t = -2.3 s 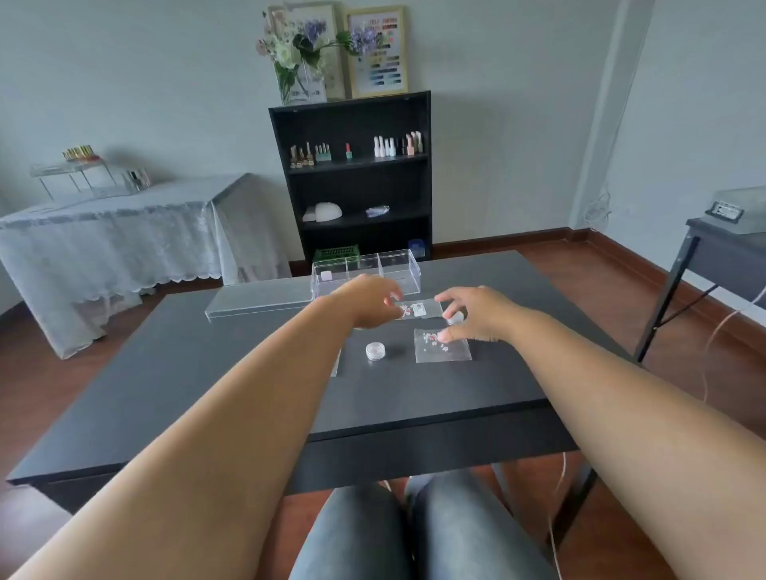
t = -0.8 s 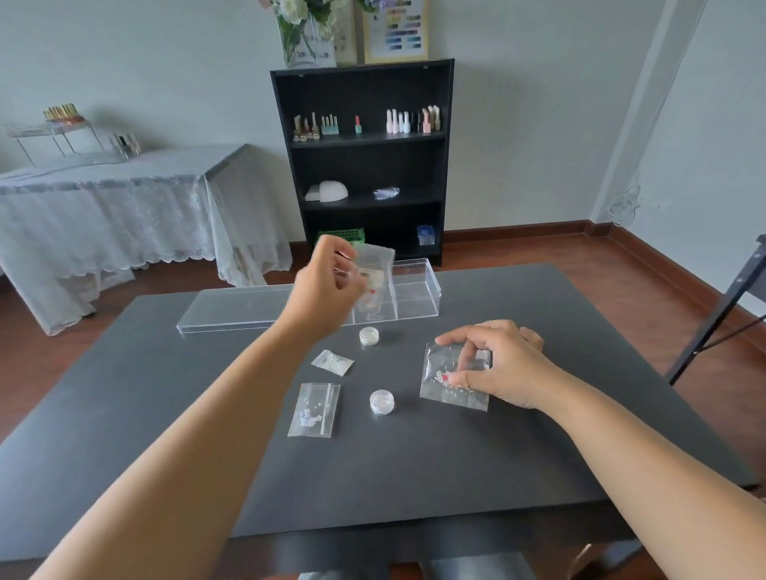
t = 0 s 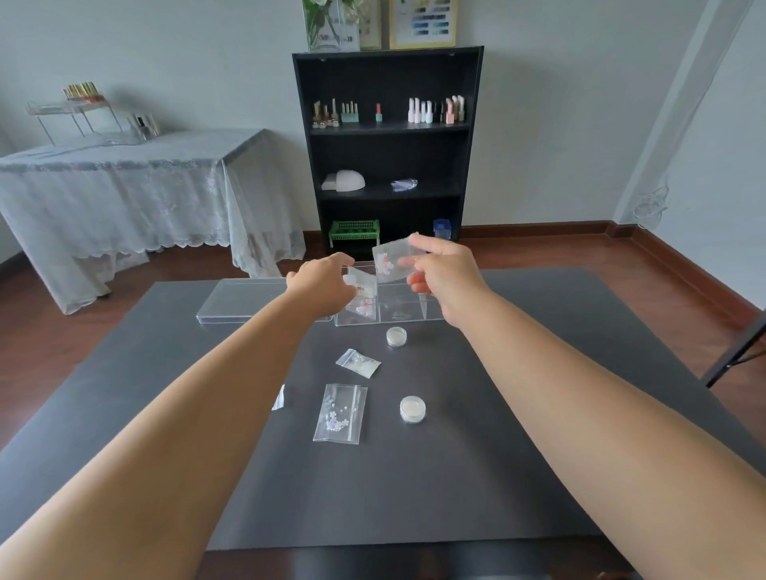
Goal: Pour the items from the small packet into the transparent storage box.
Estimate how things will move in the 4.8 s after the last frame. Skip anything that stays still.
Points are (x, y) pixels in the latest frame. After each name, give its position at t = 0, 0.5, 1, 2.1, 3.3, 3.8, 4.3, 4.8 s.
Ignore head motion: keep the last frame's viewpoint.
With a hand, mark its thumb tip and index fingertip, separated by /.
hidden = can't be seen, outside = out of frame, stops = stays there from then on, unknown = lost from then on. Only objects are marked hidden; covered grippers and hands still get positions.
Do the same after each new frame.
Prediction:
clear packet of pale nail charms: (360, 294) (362, 314) (362, 314) (362, 314) hidden hidden hidden hidden
clear packet of pink flower charms: (396, 259) (368, 270) (353, 289) (359, 299) hidden hidden hidden hidden
clear zip bag of lilac charms: (341, 414) (341, 414) (341, 414) (327, 256) (363, 297) stops
small packet of white beads: (358, 362) (358, 362) (358, 362) (358, 362) (358, 362) (367, 371) (406, 297) (405, 297)
small packet of silver rhinestones: (279, 398) (279, 398) (279, 398) (279, 398) (279, 398) (261, 406) (362, 301) (368, 282)
left hand: (348, 287)/(354, 262) (315, 269)/(330, 267) (350, 405)/(347, 369) (306, 259)/(316, 236) (300, 354)/(296, 346) (266, 418)/(263, 393) (359, 305)/(350, 300) (377, 274)/(380, 273)
right hand: (420, 267)/(411, 239) (388, 268)/(379, 264) (363, 278)/(350, 289) (380, 274)/(369, 282) (360, 340)/(347, 340) (358, 377)/(348, 374) (409, 287)/(405, 285) (408, 282)/(397, 278)

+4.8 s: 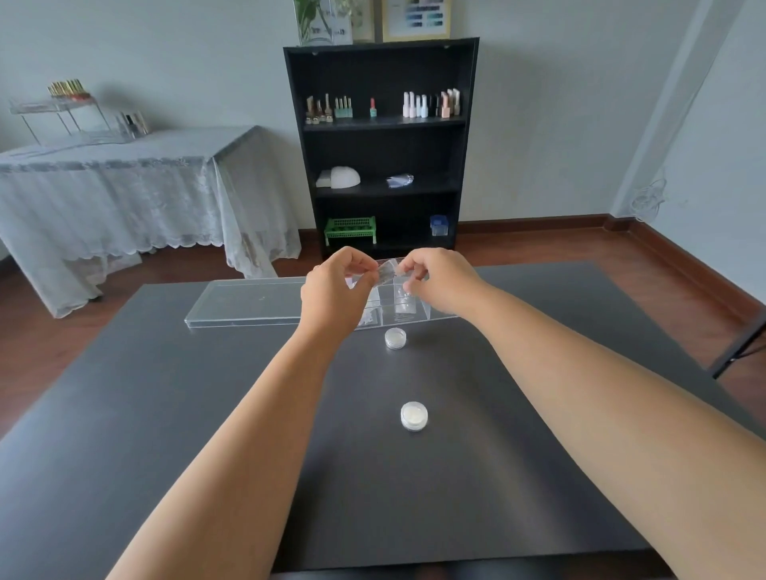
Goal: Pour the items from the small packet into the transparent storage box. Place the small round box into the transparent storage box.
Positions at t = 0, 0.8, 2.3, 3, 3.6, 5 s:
small packet of white beads: (405, 297) (403, 312) stops
small narrow clear packet: hidden hidden (573, 366) (414, 269) (401, 304) hidden
small round clear jar: (395, 338) (395, 338) (395, 338) (395, 338) (395, 338) (447, 270)
small round greyish jar: (513, 377) (513, 377) (513, 377) (513, 377) (513, 377) (480, 260)
left hand: (374, 273)/(377, 271) (402, 281)/(406, 288) (491, 355)/(497, 353) (364, 305)/(367, 281) (359, 306)/(360, 283) (457, 285)/(454, 271)
right hand: (407, 280)/(396, 276) (459, 275)/(442, 272) (558, 373)/(562, 365) (423, 259)/(409, 249) (415, 275)/(405, 278) (468, 264)/(466, 243)

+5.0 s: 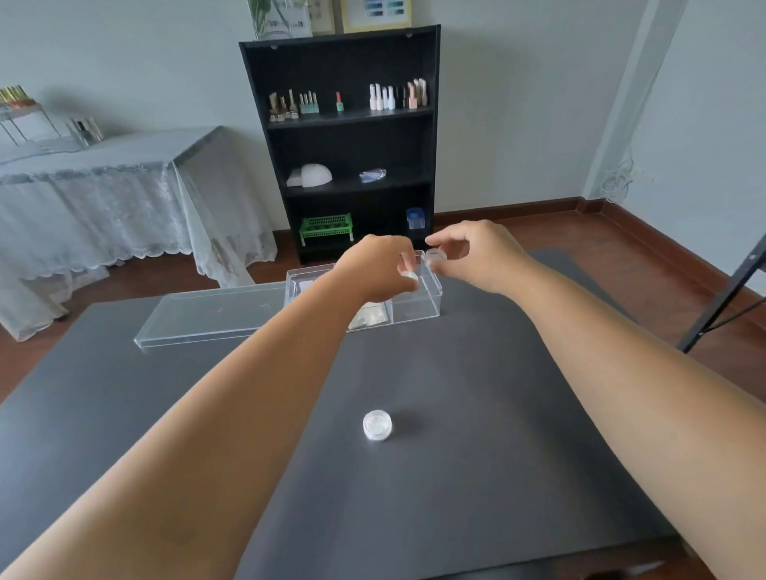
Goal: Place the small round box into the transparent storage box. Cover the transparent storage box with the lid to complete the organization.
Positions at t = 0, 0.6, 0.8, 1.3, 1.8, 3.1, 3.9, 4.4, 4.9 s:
small round white-filled jar: (377, 425) (377, 425) (377, 425) (377, 425) (377, 424) (410, 299) (402, 302) (396, 304) (396, 304)
small round clear jar: (408, 268) (398, 312) stops
small round greyish jar: (434, 257) (425, 266) (421, 278) (427, 308) stops
transparent rectangular lid: (213, 315) (213, 315) (213, 315) (213, 315) (213, 315) (213, 315) (213, 315) (180, 348) (209, 295)
left hand: (419, 283)/(415, 269) (403, 279)/(402, 285) (395, 292)/(393, 278) (387, 303)/(379, 279) (340, 294)/(329, 270) (324, 291)/(310, 275) (91, 356)/(102, 345) (52, 384)/(69, 362) (87, 341)/(69, 315)
right hand: (428, 261)/(426, 238) (417, 266)/(415, 252) (413, 284)/(410, 275) (414, 303)/(417, 302) (368, 425)/(351, 399) (402, 286)/(403, 291) (229, 313)/(223, 316) (202, 357)/(221, 316) (256, 348)/(262, 288)

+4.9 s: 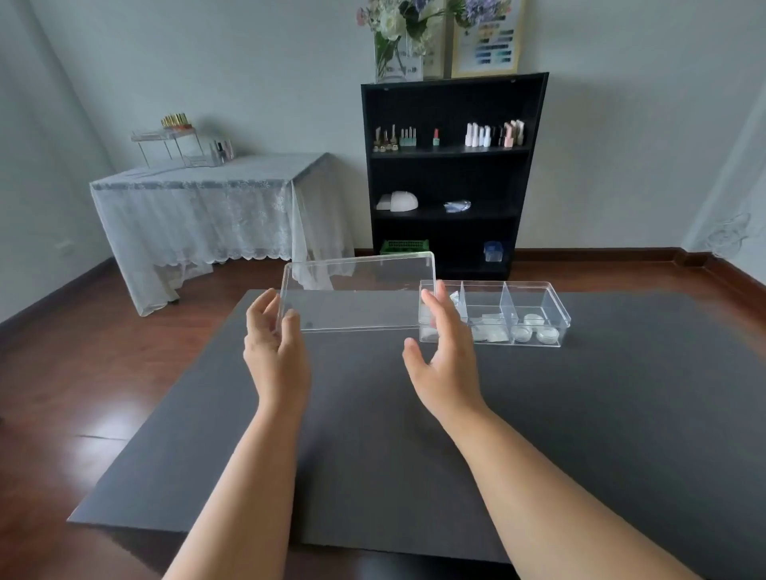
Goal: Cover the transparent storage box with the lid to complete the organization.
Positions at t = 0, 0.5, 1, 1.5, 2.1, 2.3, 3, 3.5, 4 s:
transparent rectangular lid: (357, 293) (478, 285) (480, 295) (486, 298) (485, 300) (487, 299) (487, 299) (481, 289) (477, 281)
transparent divided storage box: (492, 313) (492, 313) (492, 313) (492, 313) (492, 313) (492, 313) (492, 313) (481, 306) (478, 298)
left hand: (289, 314)/(277, 292) (425, 289)/(414, 263) (431, 294)/(423, 276) (449, 319)/(436, 294) (439, 325)/(435, 305) (447, 316)/(440, 298) (468, 308)/(451, 286) (460, 310)/(455, 286) (455, 301)/(453, 278)
right hand: (410, 341)/(424, 291) (542, 319)/(555, 290) (547, 313)/(554, 289) (549, 315)/(553, 294) (543, 324)/(548, 307) (547, 316)/(545, 301) (536, 308)/(527, 294) (515, 312)/(507, 292) (509, 303)/(501, 283)

